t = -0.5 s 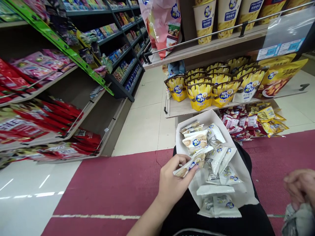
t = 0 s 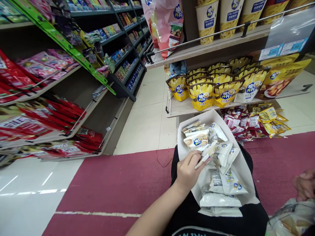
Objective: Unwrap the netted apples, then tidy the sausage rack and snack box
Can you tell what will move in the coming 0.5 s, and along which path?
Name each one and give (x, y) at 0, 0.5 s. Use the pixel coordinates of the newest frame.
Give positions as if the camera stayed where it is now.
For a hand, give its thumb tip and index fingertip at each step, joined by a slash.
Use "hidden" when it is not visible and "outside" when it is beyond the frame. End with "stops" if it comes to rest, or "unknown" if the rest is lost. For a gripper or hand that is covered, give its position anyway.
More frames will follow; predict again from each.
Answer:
white snack packet with blue logo: (206, 155) (197, 151)
left hand: (208, 159)/(202, 159) (189, 157)/(189, 156)

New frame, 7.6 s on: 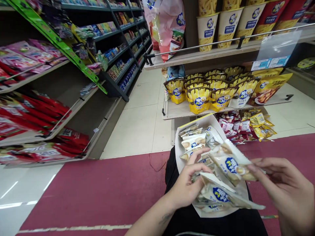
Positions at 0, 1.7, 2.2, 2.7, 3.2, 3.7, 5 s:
left hand: (212, 176)/(214, 182) (181, 142)/(188, 141) (171, 148)/(177, 147) (172, 150)/(179, 148) (172, 151)/(179, 149) (173, 152)/(181, 151) (197, 190)/(199, 178)

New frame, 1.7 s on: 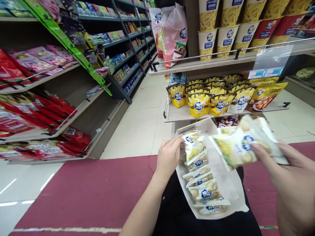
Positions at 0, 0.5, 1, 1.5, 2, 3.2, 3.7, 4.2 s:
white snack packet with blue logo: hidden hidden hidden hidden hidden (205, 199) (214, 184) (225, 155)
left hand: (179, 143)/(186, 142) (169, 149)/(175, 148) (170, 150)/(177, 149) (170, 151)/(177, 150) (171, 152)/(178, 151) (190, 185)/(193, 175) (206, 211)/(208, 186) (181, 162)/(186, 162)

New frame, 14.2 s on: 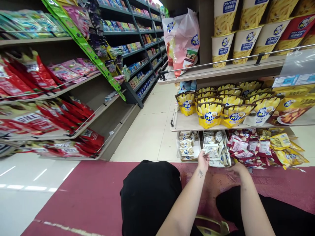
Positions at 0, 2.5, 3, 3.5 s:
left hand: (205, 152)/(205, 153) (202, 172)/(199, 160) stops
right hand: (225, 164)/(230, 161) (198, 137)/(201, 138) (196, 139)/(198, 140) unknown

